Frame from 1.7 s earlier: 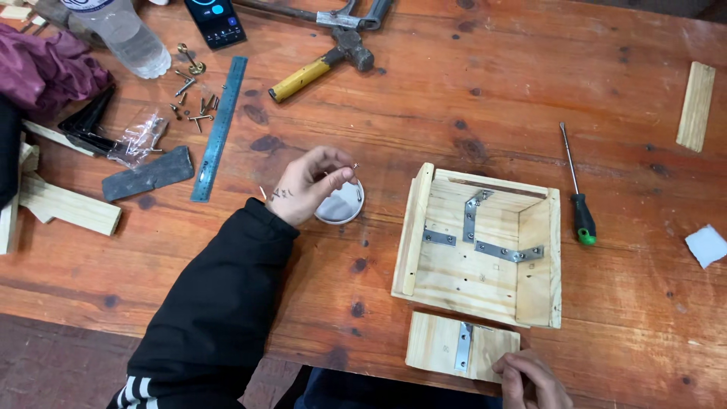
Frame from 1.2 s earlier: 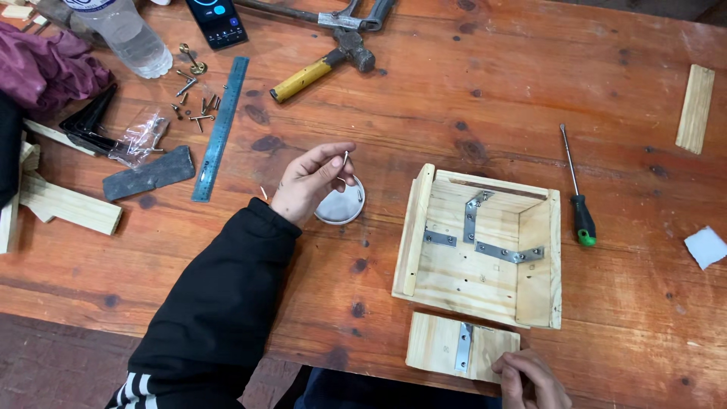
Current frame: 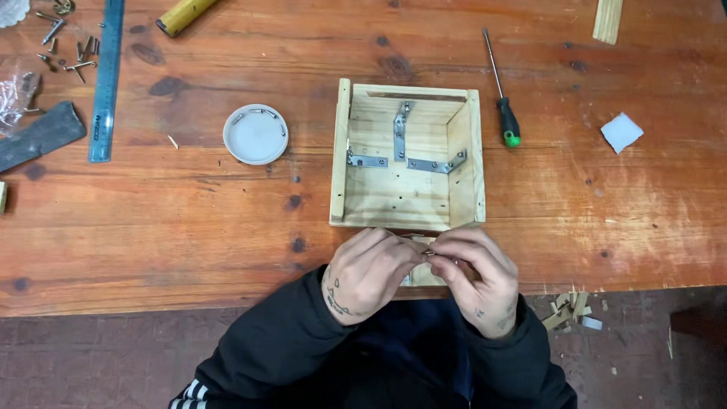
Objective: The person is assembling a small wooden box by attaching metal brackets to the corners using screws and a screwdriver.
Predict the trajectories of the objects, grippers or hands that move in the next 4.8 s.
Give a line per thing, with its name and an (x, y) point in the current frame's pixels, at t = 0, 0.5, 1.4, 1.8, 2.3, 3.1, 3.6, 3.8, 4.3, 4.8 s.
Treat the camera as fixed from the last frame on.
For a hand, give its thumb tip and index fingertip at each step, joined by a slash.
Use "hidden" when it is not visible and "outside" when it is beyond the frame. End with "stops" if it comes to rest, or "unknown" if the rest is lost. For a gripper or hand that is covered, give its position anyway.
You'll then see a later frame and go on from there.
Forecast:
small metal screw: (428, 252) (407, 252) (400, 249) (402, 248) (399, 251) (403, 250) stops
left hand: (417, 257)/(419, 255) (401, 275)/(400, 265) (397, 272)/(396, 266) (395, 266)/(395, 263) (389, 265)/(391, 266) (391, 267)/(398, 263) (246, 137)/(261, 127) (249, 127)/(261, 114) (261, 134)/(273, 130) (265, 130)/(266, 135)
right hand: (431, 254)/(436, 239) (411, 250)/(409, 245) (408, 251)/(401, 244) (395, 252)/(411, 250) (407, 255)/(400, 243) (395, 255)/(421, 261) (429, 272)/(438, 285) stops

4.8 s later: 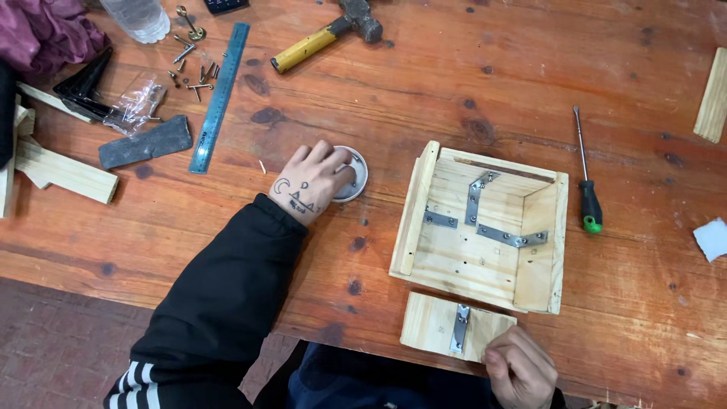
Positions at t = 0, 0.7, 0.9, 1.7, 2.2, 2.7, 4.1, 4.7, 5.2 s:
black and green screwdriver: (586, 182) (586, 182) (586, 182) (586, 182) (586, 182) (586, 182) (586, 182) (643, 204) (598, 404)
small metal screw: hidden hidden (336, 166) hidden hidden (473, 350) (458, 343) stops
left hand: (344, 170)/(344, 174) (338, 172)/(352, 173) (337, 169)/(349, 168) (346, 170)/(342, 165) (462, 355)/(465, 342) (478, 365)/(471, 355) (453, 348)/(467, 329) (460, 341)/(462, 335) (460, 343)/(459, 336)
right hand: (489, 349)/(492, 365) (489, 349)/(492, 363) (489, 348)/(491, 363) (497, 347)/(497, 364) (500, 355)/(497, 353) (472, 348)/(475, 342) (509, 378)/(528, 378) (644, 228)/(668, 213) outside

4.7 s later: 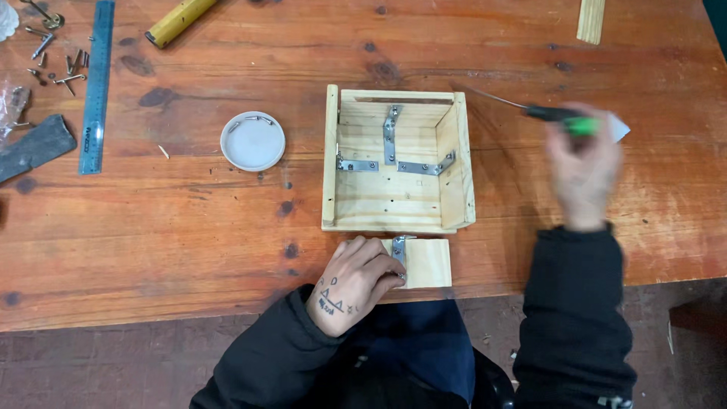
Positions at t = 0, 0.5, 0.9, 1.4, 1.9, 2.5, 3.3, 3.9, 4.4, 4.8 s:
black and green screwdriver: (534, 111) (493, 281) (488, 279) (471, 273) (446, 270) (422, 268) (425, 268) (431, 264) (428, 268) (432, 259)
right hand: (540, 134)/(554, 115) (534, 301)/(578, 263) (527, 295)/(528, 256) (504, 292)/(492, 259) (462, 296)/(469, 265) (477, 289)/(431, 258) (437, 297)/(430, 265) (450, 305)/(452, 262) (485, 281)/(441, 233) (460, 287)/(458, 239)

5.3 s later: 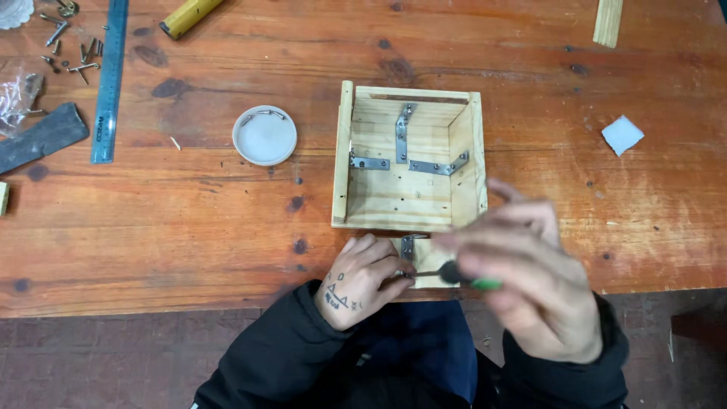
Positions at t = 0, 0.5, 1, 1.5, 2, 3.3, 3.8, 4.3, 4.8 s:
black and green screwdriver: (450, 273) (458, 277) (456, 272) (458, 283) (450, 279) (459, 270) (462, 268) (508, 259) (490, 249)
left hand: (414, 280)/(413, 271) (414, 281)/(411, 270) (413, 280)/(409, 272) (414, 282)/(410, 272) (413, 283)/(410, 267) (411, 286)/(409, 271) (412, 282)/(411, 268) (412, 257)/(408, 241) (412, 254)/(407, 247)
right hand: (499, 285)/(458, 242) (479, 315)/(471, 274) (457, 296)/(462, 257) (504, 318)/(488, 289) (503, 304)/(465, 268) (506, 293)/(476, 260) (463, 280)/(468, 245) (537, 278)/(592, 249) (516, 262)/(551, 230)

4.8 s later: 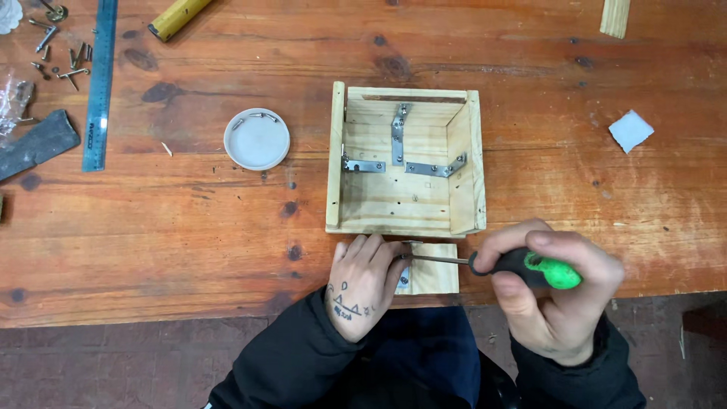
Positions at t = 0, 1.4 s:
black and green screwdriver: (482, 262) (461, 256)
right hand: (508, 276)/(545, 244) (455, 281)/(477, 244)

